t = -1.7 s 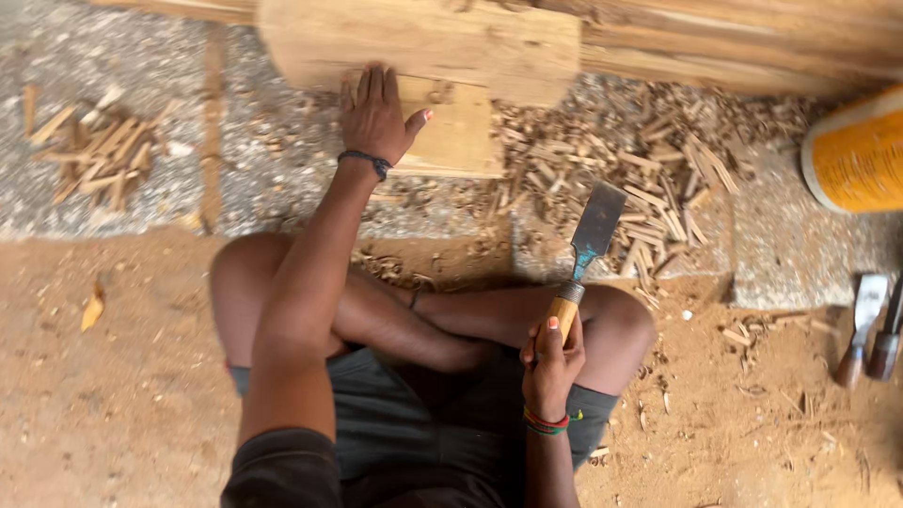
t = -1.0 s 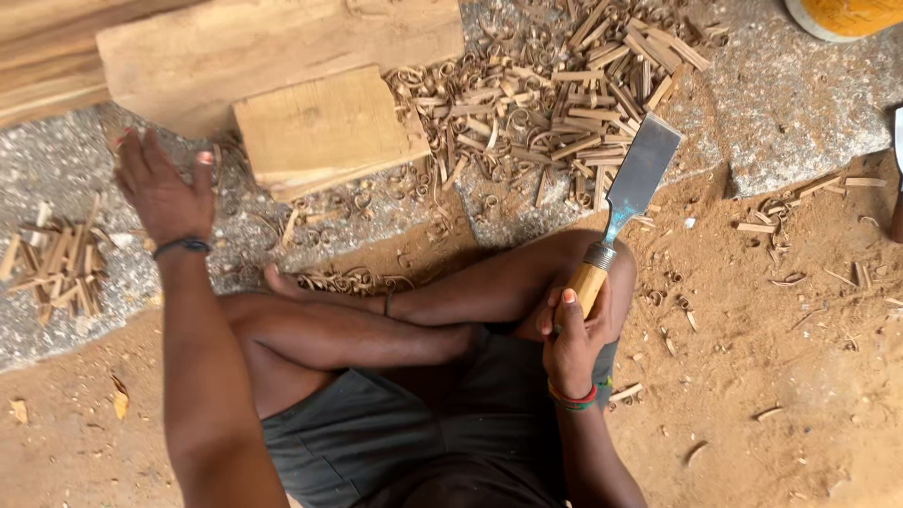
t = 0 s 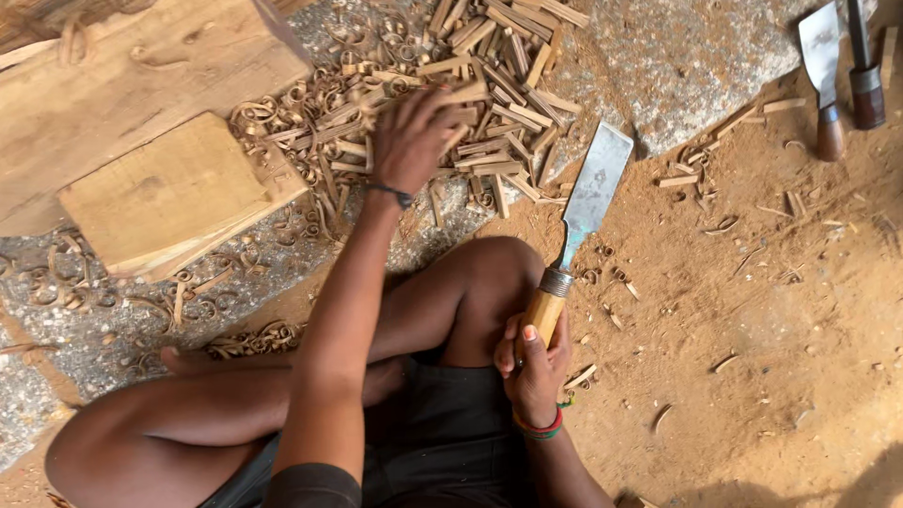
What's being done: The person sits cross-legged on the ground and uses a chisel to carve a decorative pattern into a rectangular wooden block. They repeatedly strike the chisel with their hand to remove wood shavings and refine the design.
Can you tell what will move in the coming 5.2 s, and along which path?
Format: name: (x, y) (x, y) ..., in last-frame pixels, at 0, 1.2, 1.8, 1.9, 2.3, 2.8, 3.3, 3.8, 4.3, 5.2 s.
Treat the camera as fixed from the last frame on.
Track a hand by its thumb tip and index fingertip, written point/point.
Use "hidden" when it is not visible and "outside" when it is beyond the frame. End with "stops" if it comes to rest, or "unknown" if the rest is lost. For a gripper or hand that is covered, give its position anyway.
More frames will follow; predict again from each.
wide chisel with wooden handle: (571, 243) (588, 234) (574, 232) (571, 234) (543, 242) (362, 233) (311, 235) (319, 220) (318, 214) (300, 188)
small thin wooden strip: hidden hidden (394, 134) (329, 136) (222, 132) (214, 115) (212, 124) stops
left hand: (446, 133)/(454, 112) (504, 123)/(503, 106) (403, 149)/(382, 153) (341, 155)/(323, 162) (231, 141)/(226, 153) (224, 112)/(210, 143) (339, 198)/(327, 165) (378, 193)/(359, 207) (384, 183)/(366, 197) (362, 147)/(340, 166)
right hand: (531, 327)/(541, 296) (545, 315)/(555, 282) (531, 316)/(546, 281) (529, 316)/(544, 287) (509, 310)/(519, 296) (372, 317)/(386, 277) (335, 290)/(338, 266) (338, 278)/(330, 267) (329, 271)/(324, 274) (319, 237)/(315, 256)

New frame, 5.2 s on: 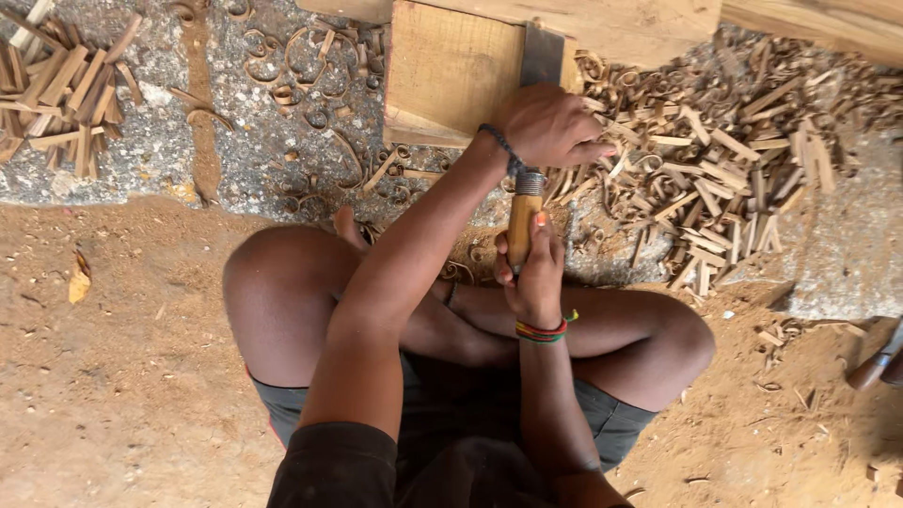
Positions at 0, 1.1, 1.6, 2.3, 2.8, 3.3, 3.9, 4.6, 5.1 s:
wide chisel with wooden handle: (533, 148) (551, 194) (547, 194) (550, 189) (540, 172) (546, 144) (567, 183) (554, 195) (547, 199)
left hand: (608, 152)/(564, 147) (619, 187)/(592, 182) (616, 186)/(585, 182) (618, 175)/(577, 176) (610, 164)/(587, 158) (618, 139)/(582, 134) (585, 140)/(586, 126) (521, 71)/(504, 38) (606, 177)/(610, 134)
right hand: (547, 215)/(518, 223) (574, 260)/(543, 261) (572, 259)/(537, 258) (569, 253)/(539, 258) (546, 236)/(522, 241) (550, 206)/(525, 215) (572, 250)/(551, 245) (543, 265)/(554, 236) (558, 263)/(564, 226)

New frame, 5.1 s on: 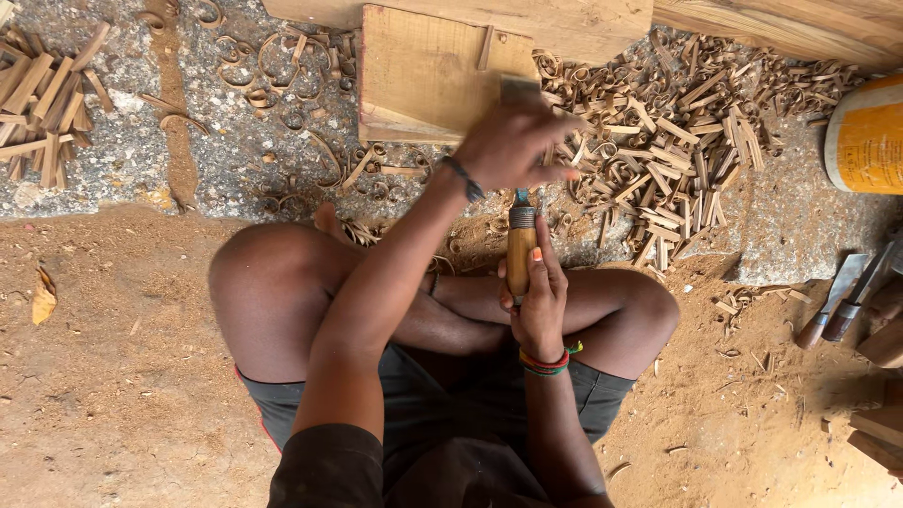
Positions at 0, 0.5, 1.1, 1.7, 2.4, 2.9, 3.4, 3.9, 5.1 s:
wide chisel with wooden handle: (522, 192) (510, 181) (516, 158) (540, 167) (519, 188) (517, 184) (510, 175) (508, 163) (528, 203)
small thin wooden strip: (485, 48) (485, 48) (485, 48) (485, 48) (485, 48) (485, 48) (485, 48) (485, 48) (507, 71)
left hand: (573, 169)/(573, 130) (570, 163)/(531, 168) (577, 145)/(540, 143) (595, 171)/(568, 164) (582, 184)/(553, 182) (577, 174)/(535, 174) (567, 168)/(530, 168) (566, 163)/(527, 163) (493, 118)/(486, 76)
right hand: (538, 250)/(539, 216) (526, 241)/(527, 208) (528, 220)/(530, 187) (551, 227)/(551, 195) (540, 246)/(539, 212) (539, 243)/(537, 209) (524, 234)/(525, 202) (517, 224)/(523, 194) (526, 267)/(539, 233)

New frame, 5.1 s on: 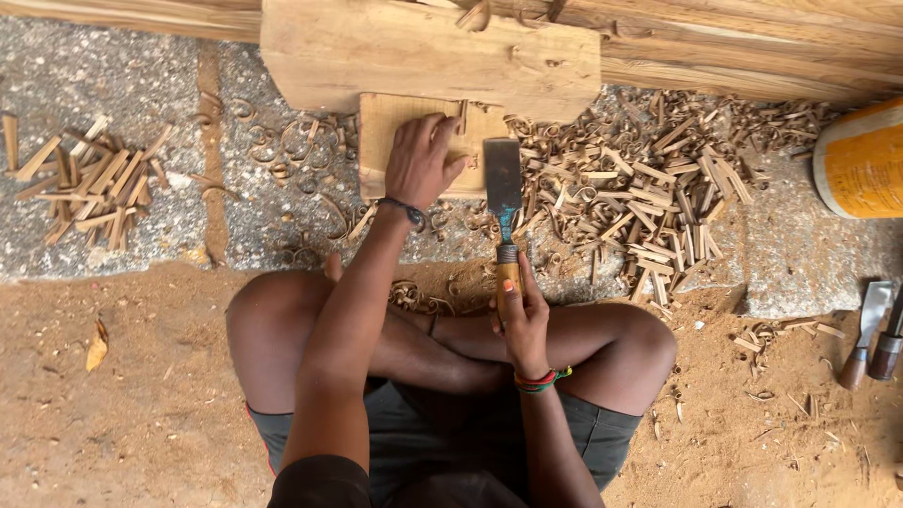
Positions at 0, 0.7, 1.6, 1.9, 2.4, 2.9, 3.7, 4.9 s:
wide chisel with wooden handle: (505, 226) (498, 224) (499, 219) (498, 220) (493, 216) (488, 221) (492, 221) (478, 219)
left hand: (472, 161)/(461, 128) (461, 152)/(446, 128) (457, 140)/(455, 117) (456, 139)/(452, 118) (514, 175)/(509, 124) (537, 208)/(504, 210) (540, 207)/(507, 210) (530, 205)/(496, 204)
right hand: (508, 283)/(521, 253) (505, 279)/(517, 249) (507, 273)/(517, 245) (506, 273)/(516, 245) (507, 271)/(510, 244) (511, 267)/(508, 243) (517, 266)/(513, 244) (492, 262)/(492, 239)

